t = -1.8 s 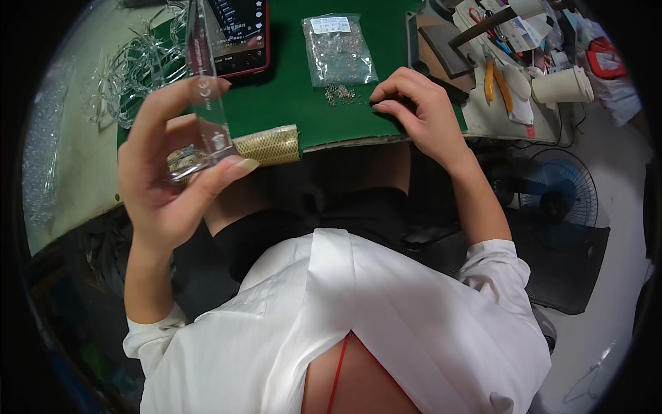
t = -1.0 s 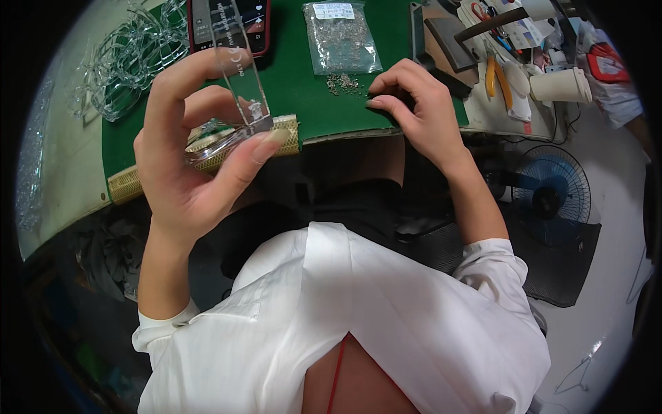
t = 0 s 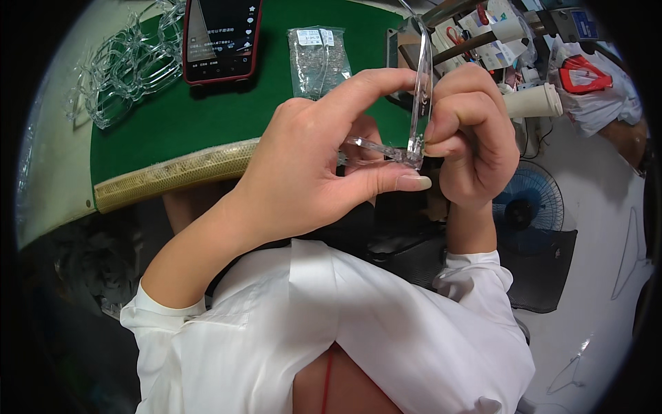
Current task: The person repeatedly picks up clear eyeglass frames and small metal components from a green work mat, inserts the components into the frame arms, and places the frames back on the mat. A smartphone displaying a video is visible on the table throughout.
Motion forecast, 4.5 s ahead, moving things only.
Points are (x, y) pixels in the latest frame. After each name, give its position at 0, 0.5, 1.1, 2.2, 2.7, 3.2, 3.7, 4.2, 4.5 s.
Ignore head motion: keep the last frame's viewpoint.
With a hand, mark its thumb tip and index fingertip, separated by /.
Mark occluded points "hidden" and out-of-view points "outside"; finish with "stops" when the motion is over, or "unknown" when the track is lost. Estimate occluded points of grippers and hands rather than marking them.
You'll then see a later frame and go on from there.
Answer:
clear eyeglass frame: (405, 150) (399, 149) (401, 150) (427, 92) (497, 42) (495, 35) (474, 40) (130, 193) (143, 165)
left hand: (398, 180)/(404, 82) (386, 176)/(396, 85) (391, 181)/(399, 84) (402, 111)/(426, 38) (474, 63)/(476, 55) (484, 56)/(484, 52) (486, 66)/(506, 25) (68, 116)/(87, 70) (118, 173)/(146, 70)
right hand: (416, 145)/(430, 123) (404, 136)/(420, 118) (409, 137)/(422, 118) (457, 108)/(436, 74) (519, 49)/(508, 42) unknown

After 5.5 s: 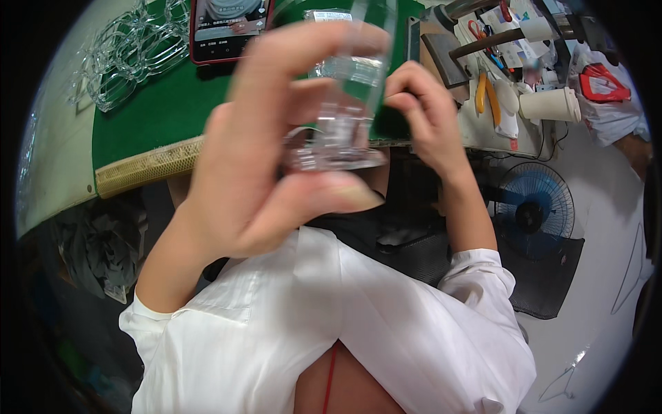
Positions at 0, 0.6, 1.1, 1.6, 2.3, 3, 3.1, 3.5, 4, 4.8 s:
clear eyeglass frame: (336, 145) (422, 139) (425, 137) (432, 138) (434, 136) (442, 135) (443, 134) (437, 126) (471, 52) (541, 46)
left hand: (382, 193)/(332, 22) (432, 169)/(426, 69) (434, 167)/(427, 68) (440, 169)/(434, 71) (455, 169)/(432, 76) (477, 165)/(454, 82) (480, 158)/(457, 88) (478, 144)/(451, 80) (486, 75)/(455, 1) (509, 58)/(491, 50)
right hand: (390, 97)/(393, 98) (434, 123)/(448, 105) (438, 117)/(448, 104) (444, 119)/(455, 101) (453, 124)/(457, 106) (449, 158)/(485, 92) (448, 152)/(480, 91) (452, 140)/(457, 76) (489, 72)/(463, 48) (545, 44)/(535, 31)

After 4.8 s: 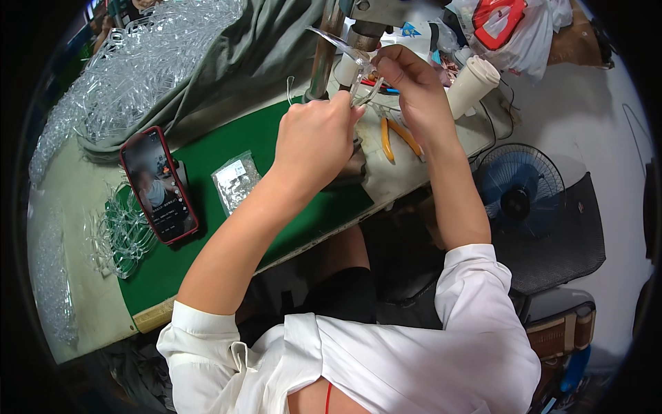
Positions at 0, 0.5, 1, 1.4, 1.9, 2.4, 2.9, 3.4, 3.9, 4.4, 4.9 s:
clear eyeglass frame: (362, 81) (366, 76) (116, 249) (87, 290) stops
clear eyeglass frame: hidden hidden hidden hidden hidden (94, 279) (142, 277) (159, 277) (167, 279) (173, 281) (180, 282)
left hand: (360, 110)/(341, 117) (366, 103)/(349, 115) (140, 230)/(141, 213) (89, 303)/(98, 309) (80, 170)/(86, 177) (51, 281)/(73, 266) (156, 282)/(132, 235) (169, 283)/(139, 239) (178, 286)/(145, 238) (187, 292)/(152, 238) (189, 290)/(152, 239)
right hand: (380, 64)/(371, 56) (566, 33)/(552, 4) (472, 87)/(476, 70) (355, 165)/(355, 158) (328, 195)/(324, 189) (290, 218)/(286, 208) (289, 222)/(285, 217) (282, 222)/(279, 221) (272, 230)/(281, 221) (287, 222)/(287, 218) (281, 223)/(286, 220)

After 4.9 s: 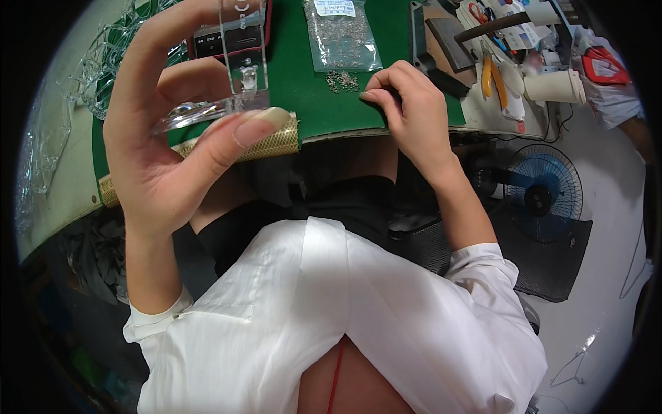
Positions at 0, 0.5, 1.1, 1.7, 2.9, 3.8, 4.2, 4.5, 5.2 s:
clear eyeglass frame: (230, 101) (413, 101) (437, 121) (442, 118) (462, 83) (525, 16) (528, 17) (501, 10) (120, 207)
left hand: (243, 122)/(212, 10) (408, 143)/(414, 33) (421, 156)/(436, 60) (428, 153)/(440, 53) (448, 113)/(464, 14) (507, 31)/(509, 27) (520, 36)/(520, 32) (508, 31)/outside (40, 212)/(57, 116)
right hand: (368, 92)/(377, 91) (458, 56)/(453, 59) (449, 109)/(463, 91) (458, 103)/(469, 86) (475, 79)/(482, 65) unknown

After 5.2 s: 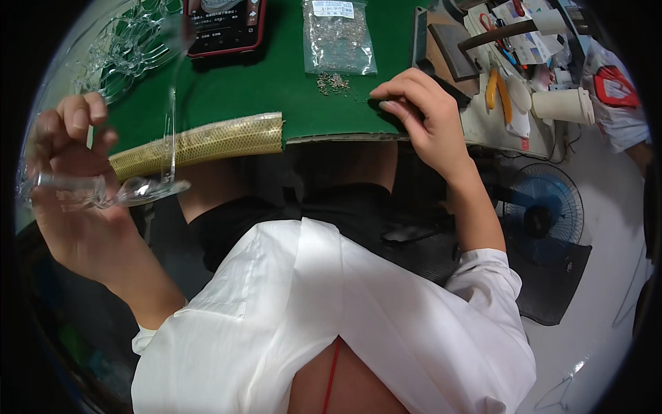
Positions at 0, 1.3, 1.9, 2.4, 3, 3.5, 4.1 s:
clear eyeglass frame: (109, 188) (138, 155) (403, 135) (416, 139) stops
left hand: (38, 185)/(61, 100) (113, 195)/(154, 22) (409, 168)/(412, 52) (415, 164)/(423, 65) (413, 165)/(419, 67) (418, 160)/(423, 58) (420, 167)/(425, 63)
right hand: (388, 105)/(383, 96) (368, 103)/(376, 97) (446, 100)/(449, 91) (426, 118)/(447, 103) (419, 124)/(437, 102) (428, 112)/(446, 96) (426, 117)/(440, 101)

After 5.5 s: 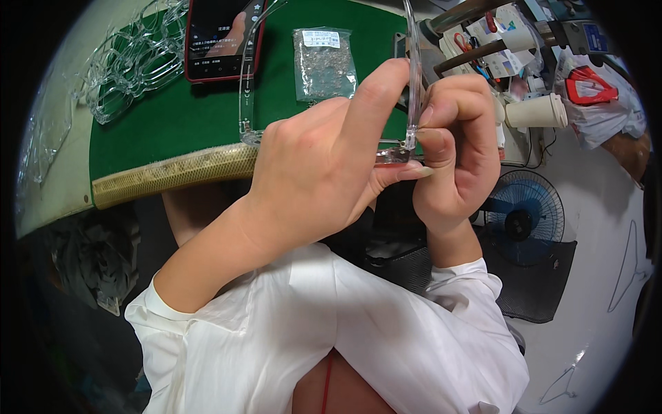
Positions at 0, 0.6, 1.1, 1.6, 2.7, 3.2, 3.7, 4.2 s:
clear eyeglass frame: (396, 151) (398, 153) (392, 149) (394, 153) (401, 154) (339, 77) (389, 129) (401, 147)
left hand: (414, 170)/(392, 66) (408, 171)/(398, 78) (410, 171)/(392, 69) (410, 175)/(392, 79) (421, 178)/(403, 82) (357, 106)/(338, 19) (416, 152)/(383, 61) (424, 174)/(397, 78)
right hand: (417, 125)/(424, 115) (399, 137)/(420, 118) (406, 126)/(419, 111) (408, 127)/(417, 116) (416, 123)/(436, 107) (365, 123)/(367, 117) (407, 108)/(407, 104) (421, 131)/(423, 114)

